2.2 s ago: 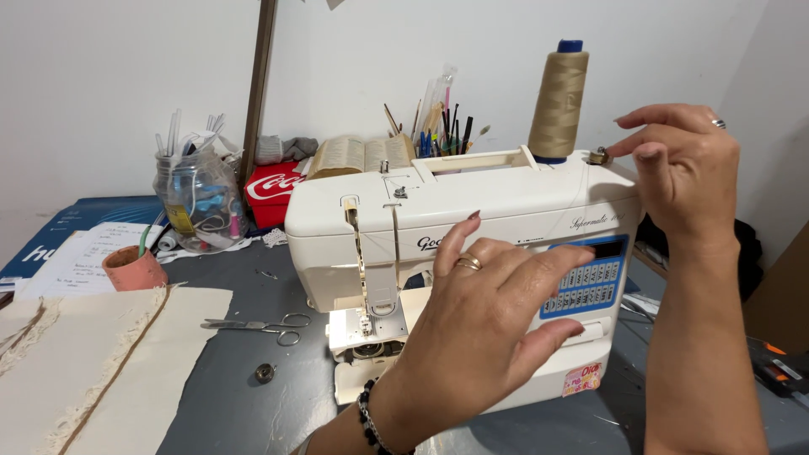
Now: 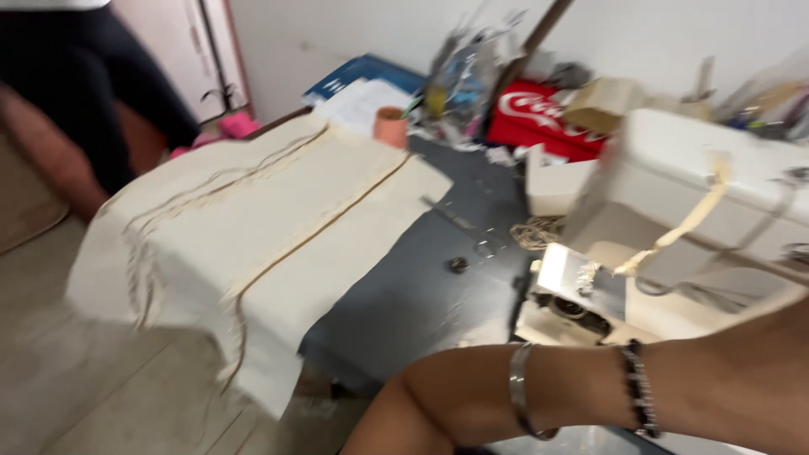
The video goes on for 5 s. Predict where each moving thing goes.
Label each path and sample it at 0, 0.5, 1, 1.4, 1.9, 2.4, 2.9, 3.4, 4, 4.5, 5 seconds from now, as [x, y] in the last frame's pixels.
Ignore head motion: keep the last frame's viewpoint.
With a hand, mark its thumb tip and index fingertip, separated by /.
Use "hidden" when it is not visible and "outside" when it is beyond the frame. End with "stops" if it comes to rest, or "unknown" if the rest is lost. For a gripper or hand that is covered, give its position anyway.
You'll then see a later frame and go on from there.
left hand: [792, 415]/[789, 408] outside outside outside outside outside outside outside outside outside outside

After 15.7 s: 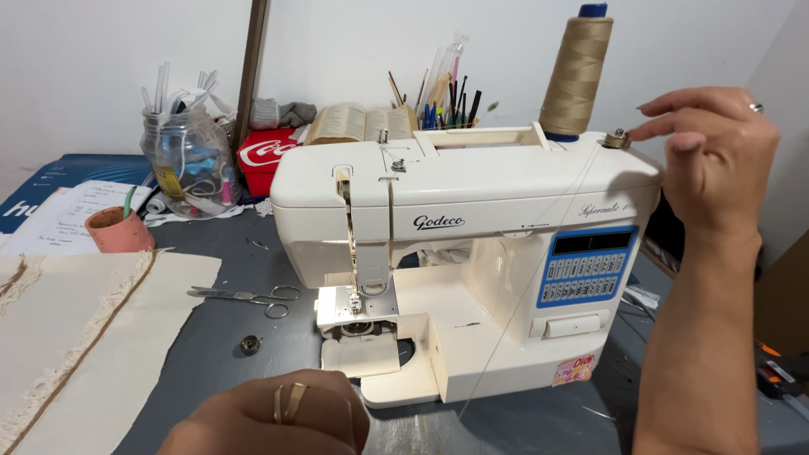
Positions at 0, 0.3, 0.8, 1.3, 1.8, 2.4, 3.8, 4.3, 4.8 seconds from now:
strand of beige thread: [550, 240] [558, 239] [561, 240] [608, 202] [586, 207] [583, 203] [584, 196] stops
left hand: outside outside [445, 417]/outside [587, 423]/[575, 406] [578, 378]/[501, 365] [563, 346]/[547, 302] [557, 318]/[558, 268] [564, 323]/[567, 262] [567, 319]/[567, 260]
right hand: [683, 139]/[633, 134] [666, 140]/[616, 131] [668, 141]/[628, 133] [678, 142]/[636, 136] [680, 147]/[633, 138] [684, 156]/[617, 134] [678, 161]/[618, 138] [678, 151]/[615, 130] [673, 150]/[633, 133]

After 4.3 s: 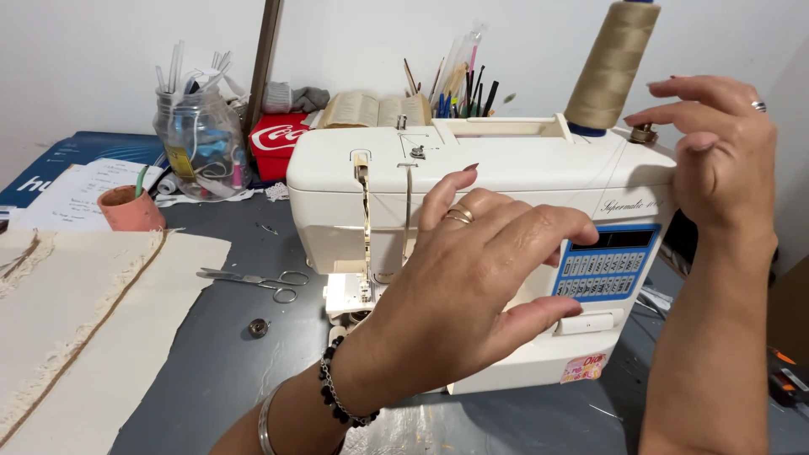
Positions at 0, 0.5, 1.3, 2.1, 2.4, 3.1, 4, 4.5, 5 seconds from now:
strand of beige thread: [609, 181] [610, 177] [608, 180] [614, 188] [626, 186] hidden [628, 175] [620, 176] [619, 174]
left hand: [576, 309]/[583, 246] [580, 306]/[584, 245] [578, 313]/[581, 255] [583, 329]/[581, 274] [588, 332]/[589, 285] [597, 338]/[596, 282] [587, 317]/[591, 260] stops
right hand: [703, 140]/[635, 119] [697, 140]/[653, 122] [708, 135]/[659, 121] [691, 141]/[655, 123] [695, 140]/[635, 121] [678, 137]/[631, 125] [676, 138]/[650, 126] [666, 146]/[623, 124] [690, 135]/[635, 125]

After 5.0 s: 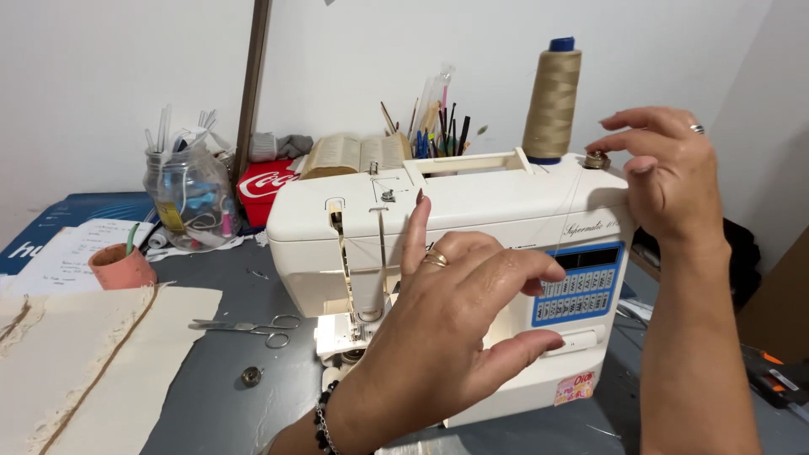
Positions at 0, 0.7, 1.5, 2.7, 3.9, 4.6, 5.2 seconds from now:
left hand: [562, 341]/[553, 284] [562, 336]/[554, 281] [557, 333]/[554, 279] [565, 342]/[553, 289] [570, 349]/[561, 301] [559, 336]/[551, 283] [567, 340]/[559, 272]
right hand: [639, 162]/[595, 153] [637, 163]/[596, 148] [629, 174]/[609, 152] [668, 168]/[615, 153] [636, 174]/[597, 155] [637, 171]/[609, 155] [659, 161]/[609, 141]

